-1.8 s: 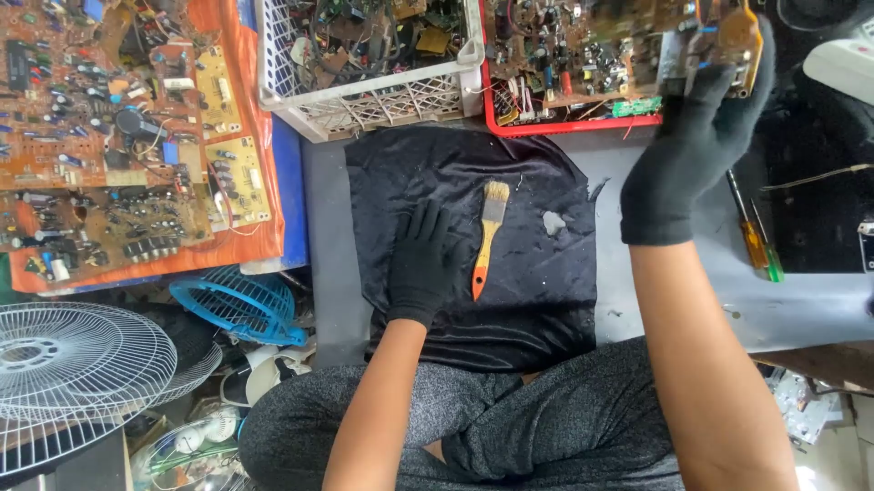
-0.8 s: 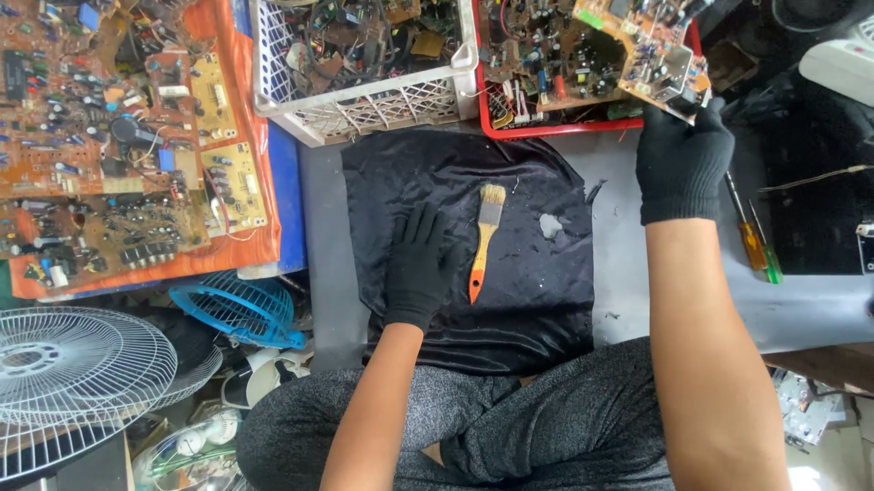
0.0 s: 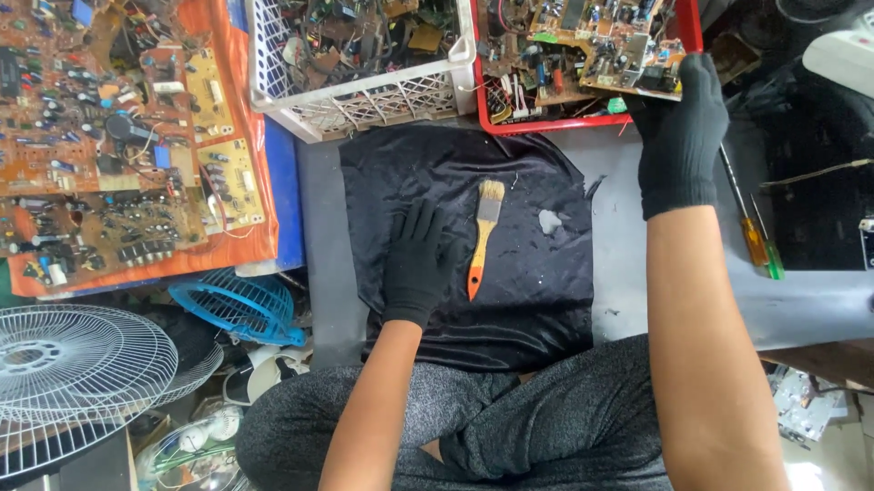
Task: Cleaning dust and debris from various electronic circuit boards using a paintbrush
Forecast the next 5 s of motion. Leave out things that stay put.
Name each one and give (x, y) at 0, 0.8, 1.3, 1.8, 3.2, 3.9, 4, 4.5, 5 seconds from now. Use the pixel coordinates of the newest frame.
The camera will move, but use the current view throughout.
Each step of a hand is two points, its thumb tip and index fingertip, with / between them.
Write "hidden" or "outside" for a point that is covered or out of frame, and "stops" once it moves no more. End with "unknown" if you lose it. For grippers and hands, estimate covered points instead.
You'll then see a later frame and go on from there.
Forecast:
broken brown circuit board with green underside: hidden hidden hidden hidden (344, 42) (339, 23) (331, 26) (315, 32) (327, 47)
right hand: (693, 69)/(694, 42) (570, 102)/(626, 36) (450, 186)/(445, 140) (363, 119)/(369, 71) (364, 31)/(369, 39) (367, 13)/(380, 3) (358, 18)/(365, 13) (333, 70)/(335, 6) (352, 67)/(383, 19)

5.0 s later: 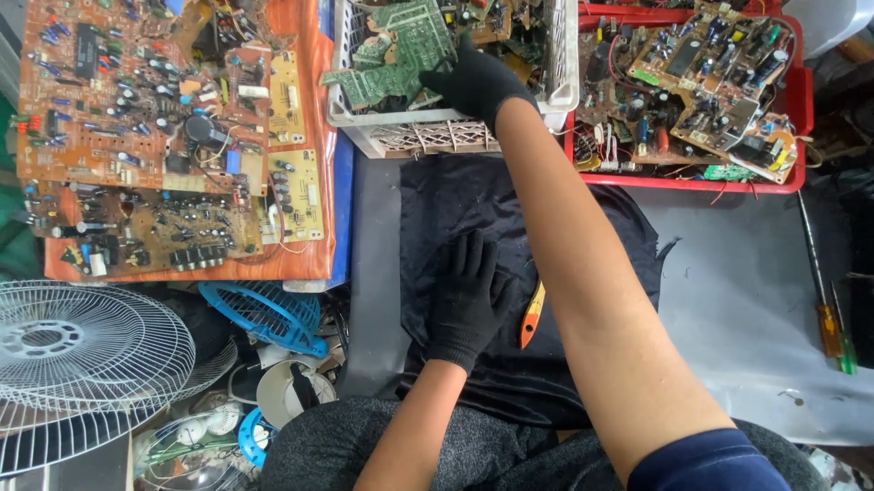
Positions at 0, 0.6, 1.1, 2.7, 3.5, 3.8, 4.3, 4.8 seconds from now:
broken brown circuit board with green underside: (403, 57) (393, 62) (411, 42) (518, 259) (522, 280) (527, 270) (516, 279) (526, 276)
left hand: (511, 284)/(493, 241) (512, 284)/(492, 242) (514, 286)/(495, 243) (471, 271)/(499, 246) (481, 287)/(466, 235) (492, 283)/(467, 237) (499, 262)/(486, 232) (507, 249)/(491, 250)
right hand: (426, 81)/(464, 35) (455, 26)/(454, 73) (455, 49)/(464, 50) (575, 271)/(574, 257) (550, 292)/(556, 271) (563, 275)/(576, 258) (551, 280)/(558, 264) (558, 280)/(566, 259)

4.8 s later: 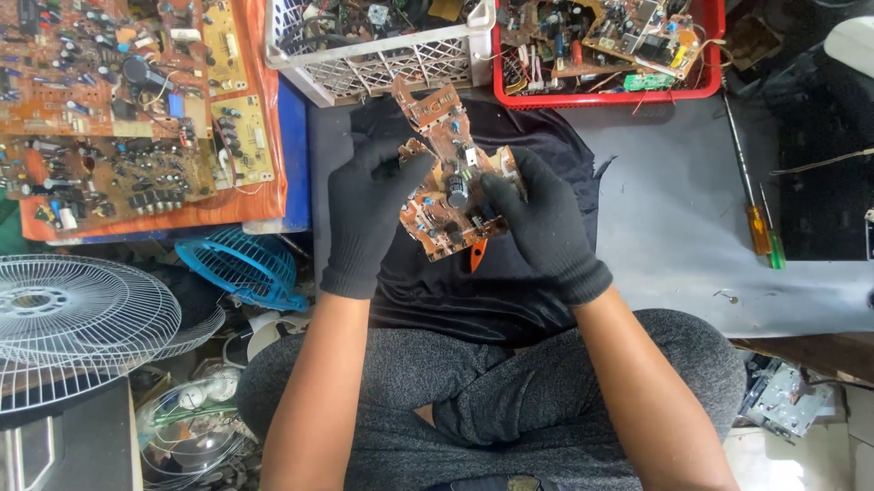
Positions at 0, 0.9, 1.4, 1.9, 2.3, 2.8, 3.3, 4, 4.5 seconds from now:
broken brown circuit board with green underside: (453, 180) (448, 184) (455, 179) (450, 186) (448, 194) (447, 194) (446, 199) (454, 189) (449, 198)
left hand: (431, 154)/(421, 161) (421, 165)/(409, 155) (427, 189)/(419, 176) (405, 196)/(394, 189) (416, 173)/(409, 166) (420, 172)/(414, 156) (392, 151)/(399, 156) (424, 205)/(407, 211) (434, 221)/(414, 188)

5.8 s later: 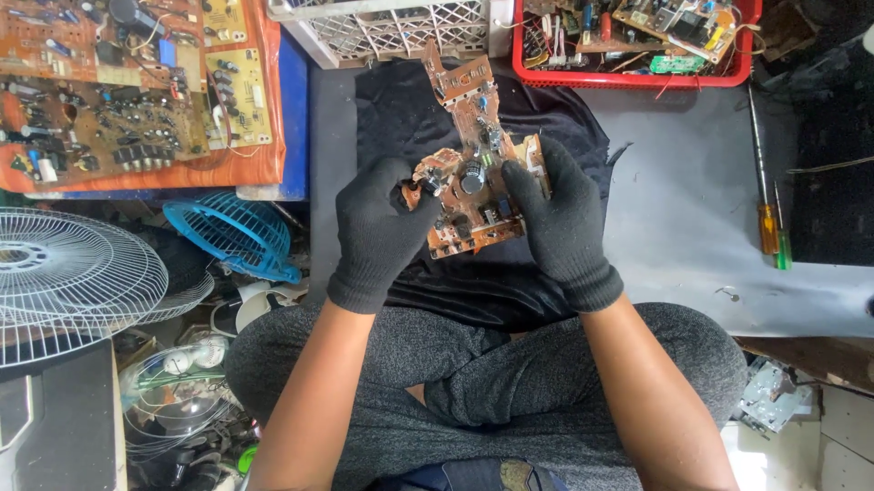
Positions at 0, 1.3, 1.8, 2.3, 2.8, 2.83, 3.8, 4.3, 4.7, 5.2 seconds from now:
broken brown circuit board with green underside: (474, 166) (461, 182) (462, 182) (463, 195) (460, 200) (462, 198) (461, 187) (459, 179) (458, 199) (491, 171)
left hand: (441, 188)/(420, 175) (437, 168)/(384, 203) (437, 157)/(384, 200) (440, 175)/(394, 200) (445, 171)/(408, 201) (444, 173)/(407, 199) (416, 174)/(380, 227) (425, 172)/(394, 219) (431, 169)/(432, 181) (436, 152)/(438, 154)
right hand: (499, 165)/(523, 144) (499, 177)/(510, 159) (502, 181)/(514, 160) (501, 187)/(508, 167) (500, 188)/(502, 175) (501, 188)/(504, 174) (498, 183)/(508, 162) (497, 183)/(509, 155) (494, 191)/(503, 164) (525, 161)/(535, 143)

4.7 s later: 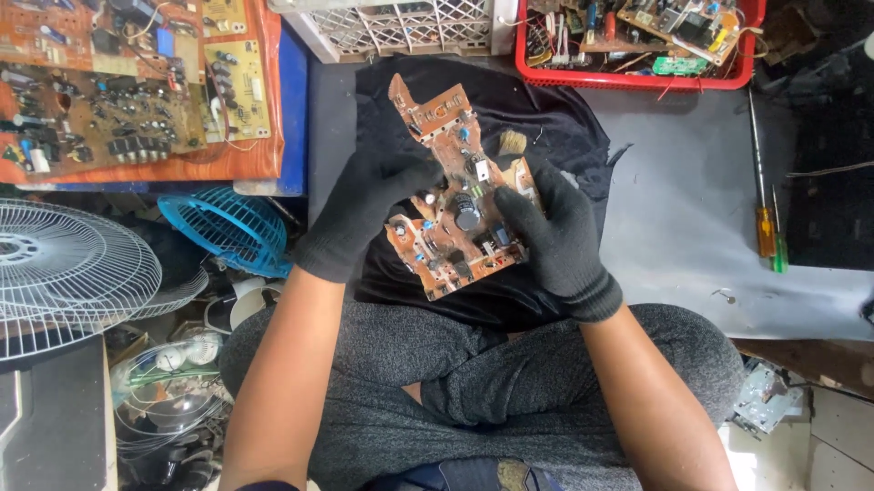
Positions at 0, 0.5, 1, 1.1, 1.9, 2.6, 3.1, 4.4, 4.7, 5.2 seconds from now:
broken brown circuit board with green underside: (457, 200) (491, 173) (475, 190) (477, 190) (467, 197) (467, 192) (471, 194) (472, 204) (470, 200) (473, 206)
left hand: (430, 170)/(431, 182) (436, 153)/(437, 155) (433, 179)/(414, 196) (435, 178)/(412, 199) (423, 190)/(402, 216) (416, 195)/(395, 219) (422, 192)/(397, 215) (430, 202)/(403, 221) (426, 197)/(401, 219) (432, 203)/(400, 224)
right hand: (494, 194)/(503, 166) (526, 164)/(535, 145) (509, 178)/(525, 151) (513, 177)/(527, 154) (500, 185)/(515, 156) stops

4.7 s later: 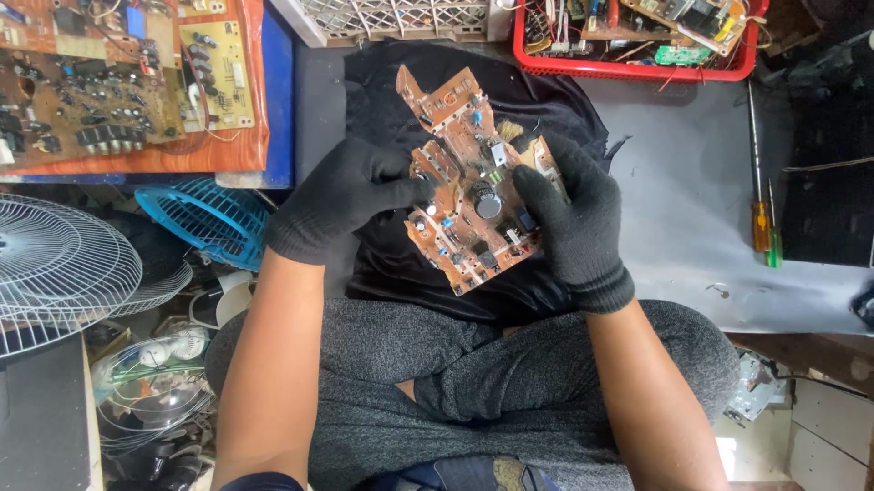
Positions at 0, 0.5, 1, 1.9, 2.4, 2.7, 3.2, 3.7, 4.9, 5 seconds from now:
broken brown circuit board with green underside: (472, 191) (476, 198) (478, 191) (493, 180) (493, 187) (496, 185) (495, 183) (494, 163) (475, 146) (467, 150)
left hand: (425, 187)/(399, 210) (432, 194)/(398, 216) (439, 187)/(399, 212) (459, 171)/(416, 201) (456, 175)/(408, 200) (462, 177)/(412, 201) (462, 179)/(416, 203) (448, 137)/(434, 157) (428, 159)/(409, 137) (422, 158)/(398, 134)
right hand: (514, 173)/(530, 145) (513, 175)/(527, 148) (513, 170)/(524, 146) (536, 160)/(551, 135) (532, 164)/(547, 136) (530, 164)/(543, 139) (534, 162)/(547, 137) (537, 145)/(558, 118) (518, 139)/(533, 116) (512, 143)/(518, 124)

